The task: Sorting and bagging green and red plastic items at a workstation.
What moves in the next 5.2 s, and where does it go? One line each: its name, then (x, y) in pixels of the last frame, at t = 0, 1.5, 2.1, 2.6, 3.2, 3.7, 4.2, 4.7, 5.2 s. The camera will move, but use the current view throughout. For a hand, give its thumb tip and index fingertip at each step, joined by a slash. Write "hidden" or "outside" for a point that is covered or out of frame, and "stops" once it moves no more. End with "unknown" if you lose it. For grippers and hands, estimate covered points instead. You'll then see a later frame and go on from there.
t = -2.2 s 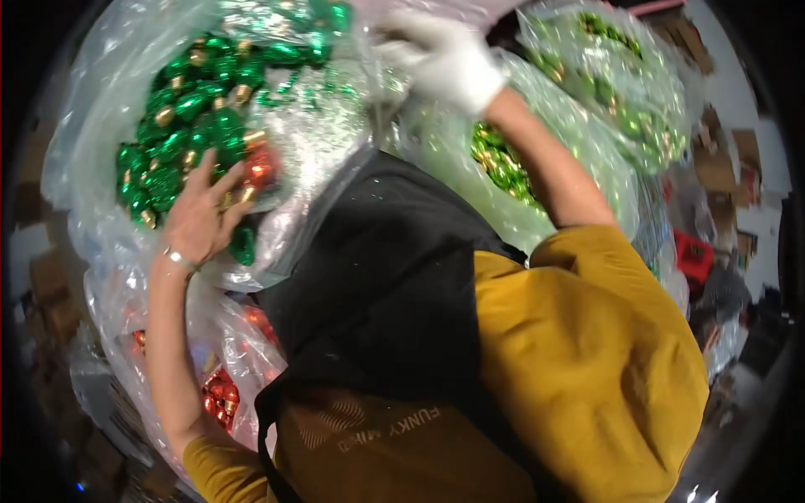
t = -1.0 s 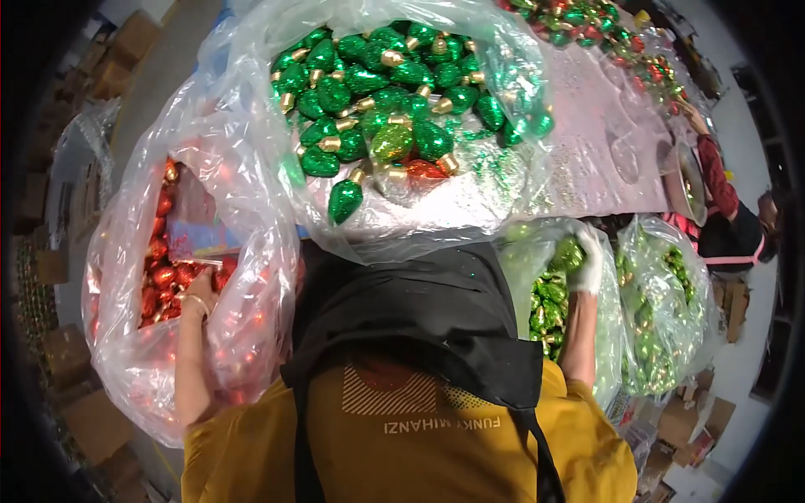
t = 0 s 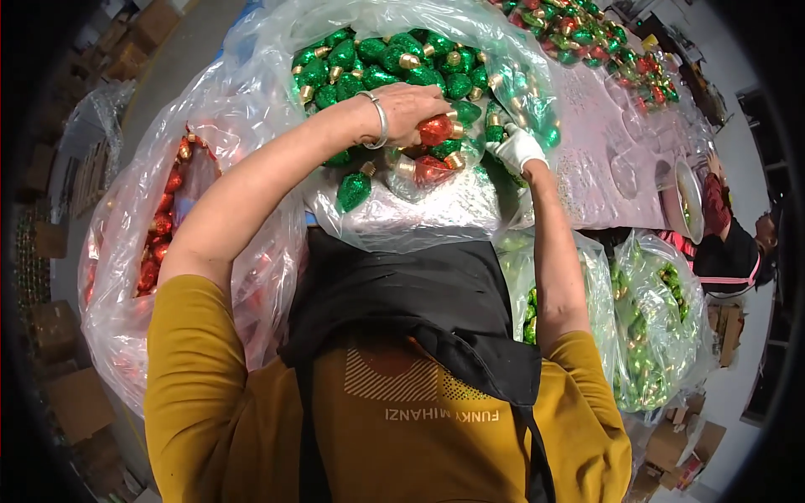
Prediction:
clear plastic tub: (424, 158) (430, 159) (434, 156) (430, 149) (525, 157) (585, 101) (576, 66) hidden hidden
clear plastic tub: hidden hidden hidden hidden (632, 172) (632, 172) (632, 172) (642, 174) (650, 176)
red glitter bulb: (435, 128) (427, 130) (433, 137) (474, 128) (530, 118) (598, 80) (581, 59) hidden hidden
lime glitter bulb: hidden (458, 142) (463, 118) (460, 107) (571, 127) hidden hidden hidden hidden
green glitter bulb: (496, 128) (426, 157) (426, 157) (442, 136) (559, 149) (595, 91) hidden hidden hidden
left hand: (416, 139)/(443, 109) (411, 153)/(427, 113) (409, 165)/(428, 123) (423, 161)/(452, 105) (329, 121)/(330, 79) (198, 214)/(193, 211) (216, 284)/(198, 265) (228, 268)/(224, 260) (213, 257)/(208, 253)
right hand: (488, 145)/(501, 131) (440, 78)/(451, 99) (450, 105)/(455, 99) (454, 160)/(465, 144) (565, 183)/(573, 173) (601, 104)/(605, 101) (624, 114)/(644, 110) (636, 177)/(644, 179) (638, 157)/(656, 153)

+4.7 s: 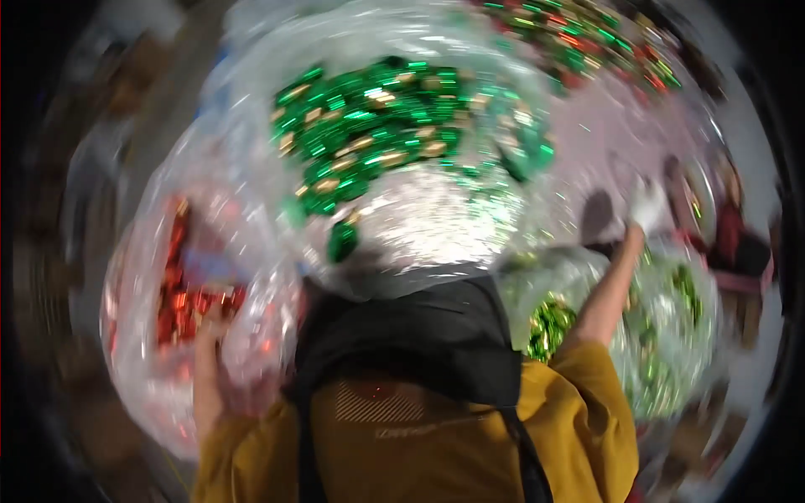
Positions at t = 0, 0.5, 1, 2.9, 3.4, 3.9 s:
clear plastic tub: (640, 173) (650, 172) (486, 186) (394, 232) (380, 208) (373, 226)
green glitter bulb: (342, 239) (342, 239) (341, 246) (395, 238) (396, 227) (396, 227)
red glitter bulb: hidden hidden (283, 244) hidden (369, 222) hidden
lime glitter bulb: hidden hidden hidden hidden (480, 194) (379, 224)
left hand: (238, 316)/(234, 308) (224, 304)/(219, 300) (347, 249)/(332, 228) (396, 258)/(394, 237) (366, 262)/(364, 247) (362, 264)/(360, 251)
right hand: (635, 176)/(644, 177) (636, 151)/(655, 144) (514, 185)/(507, 180) (509, 347)/(510, 343) (496, 198)/(502, 161) (381, 211)/(378, 192)

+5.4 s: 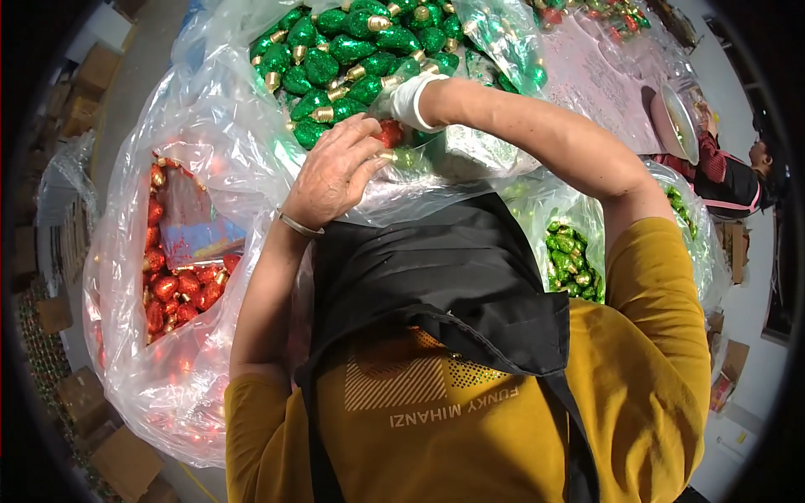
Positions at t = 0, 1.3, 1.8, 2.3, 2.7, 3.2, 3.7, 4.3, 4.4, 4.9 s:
clear plastic tub: (402, 141) (412, 135) (412, 135) (412, 135) (412, 135) (425, 162) (418, 169) (411, 162) (408, 156) (404, 142)
red glitter bulb: hidden hidden (197, 272) (211, 149) (429, 95) (423, 172) (420, 182) (420, 173) (419, 170) (418, 161)
lime glitter bulb: hidden hidden hidden (579, 218) (480, 135) (472, 185) (442, 111) (423, 117) (416, 116) (423, 128)
left hand: (379, 164)/(379, 148) (218, 286)/(215, 278) (213, 270)/(197, 264) (236, 160)/(200, 129) (448, 111)/(431, 76) (434, 178)/(430, 158) (406, 201)/(424, 173) (404, 172)/(407, 164) (405, 171)/(407, 162) (402, 166)/(407, 153)
right hand: (418, 122)/(395, 119) (558, 249)/(559, 243) (502, 208)/(500, 202) (577, 217)/(581, 209) (490, 159)/(470, 127) (478, 196)/(463, 160) (448, 116)/(444, 81) (435, 134)/(422, 111) (436, 130)/(422, 115) (444, 138)/(432, 131)

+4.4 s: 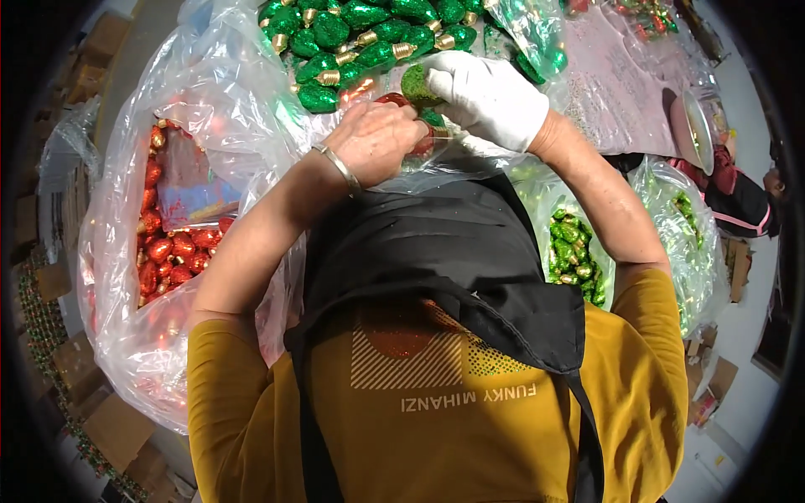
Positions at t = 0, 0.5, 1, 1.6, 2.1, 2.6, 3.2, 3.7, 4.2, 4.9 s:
clear plastic tub: (413, 126) (410, 111) (421, 110) (401, 121) (407, 122) stops
red glitter bulb: (423, 141) (423, 132) (425, 136) (422, 135) (406, 136) stops
lime glitter bulb: (423, 84) (430, 96) (437, 108) (437, 108) (437, 108) (437, 108) (437, 108) (437, 108) (437, 108) hidden
green glitter bulb: hidden hidden (454, 11) (428, 48) (393, 103) stops
red glitter bulb: hidden hidden hidden hidden hidden hidden hidden (167, 177) (430, 75) (393, 75)
lime glitter bulb: hidden hidden hidden hidden hidden hidden hidden (579, 139) (492, 73) (451, 79)
left hand: (407, 141)/(410, 131) (405, 135)/(412, 122) (405, 142)/(417, 123) (400, 154)/(409, 147) (345, 158)/(358, 135) (203, 218)/(171, 202) (226, 275)/(222, 271) (178, 193)/(166, 161) (421, 98)/(428, 56) (406, 80)/(412, 63)
right hand: (444, 100)/(429, 83) (451, 109)/(439, 102) (453, 38)/(454, 23) (393, 102)/(386, 83) (417, 93)/(402, 82) (545, 250)/(550, 256) (530, 216)/(530, 214) (575, 145)/(596, 117) (495, 68)/(495, 44) (437, 82)/(447, 50)

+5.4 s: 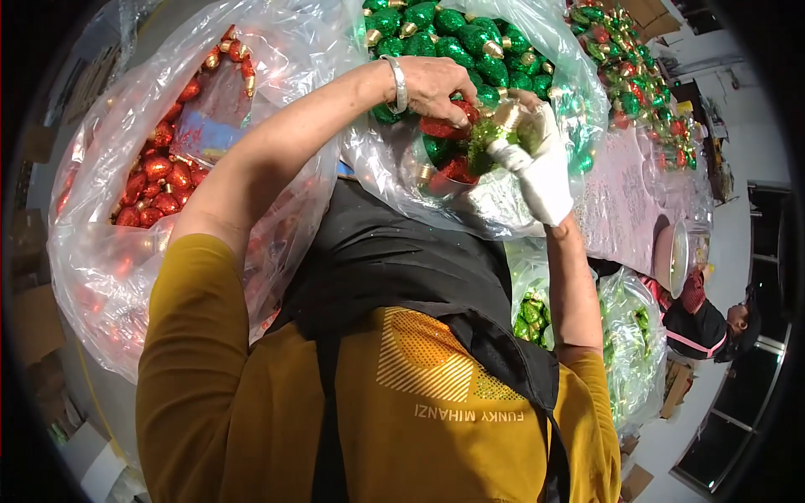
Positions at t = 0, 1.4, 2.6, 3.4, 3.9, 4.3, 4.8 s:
clear plastic tub: (450, 153) (464, 157) (472, 145) (544, 160) (613, 120) (614, 89) hidden
clear plastic tub: hidden hidden hidden (646, 206) (646, 206) (646, 206) (654, 170)
red glitter bulb: (448, 119) (481, 126) hidden (563, 114) (622, 100) hidden hidden
lime glitter bulb: (493, 142) (470, 166) (465, 158) (565, 156) (614, 116) hidden hidden
green glitter bulb: hidden (494, 95) hidden (593, 149) (636, 100) hidden hidden
left hand: (462, 119)/(469, 102) (465, 151)/(474, 130) (460, 137)/(478, 102) (474, 91)/(492, 55) (372, 93)/(371, 89) (372, 80)/(372, 79) (278, 60)/(277, 55)
right hand: (496, 127)/(507, 103) (492, 96)/(497, 84) (491, 114)/(504, 120) (579, 199)/(586, 189) (626, 128)/(625, 128) (624, 91)/(622, 89) (651, 159)/(655, 163)

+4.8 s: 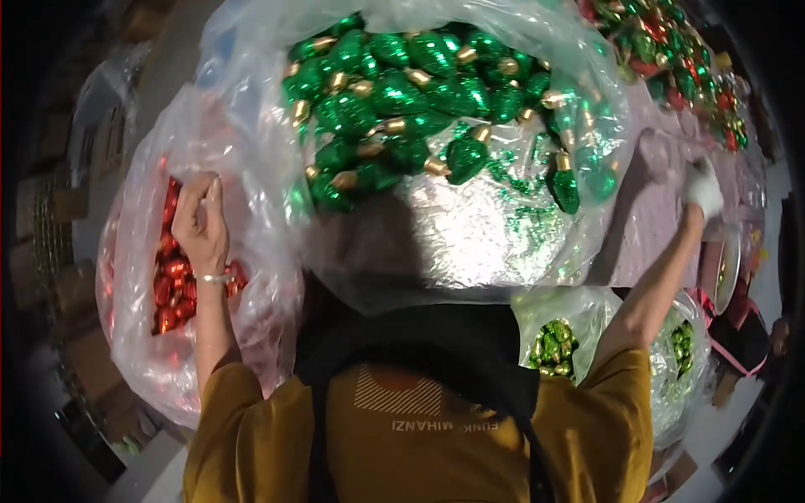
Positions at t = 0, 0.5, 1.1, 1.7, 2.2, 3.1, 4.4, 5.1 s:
clear plastic tub: (696, 170) (507, 215) (489, 220) (466, 213) stops
plastic bag of red bulbs: (195, 270) (195, 270) (200, 313) (185, 313) (179, 364) (187, 310) (200, 303) (200, 303)
left hand: (211, 189)/(210, 182) (236, 282)/(232, 271) (216, 316)/(212, 304) (121, 302)/(113, 307) (114, 377)/(120, 367) (107, 299)/(74, 287) (256, 278)/(252, 249) (360, 184)/(367, 152)
right hand: (691, 160)/(697, 163) (503, 260)/(503, 258) (499, 243)/(499, 225) (299, 275)/(289, 263) (330, 294)/(328, 287) (154, 202)/(154, 143) (368, 341)/(363, 324) (402, 307)/(400, 291)

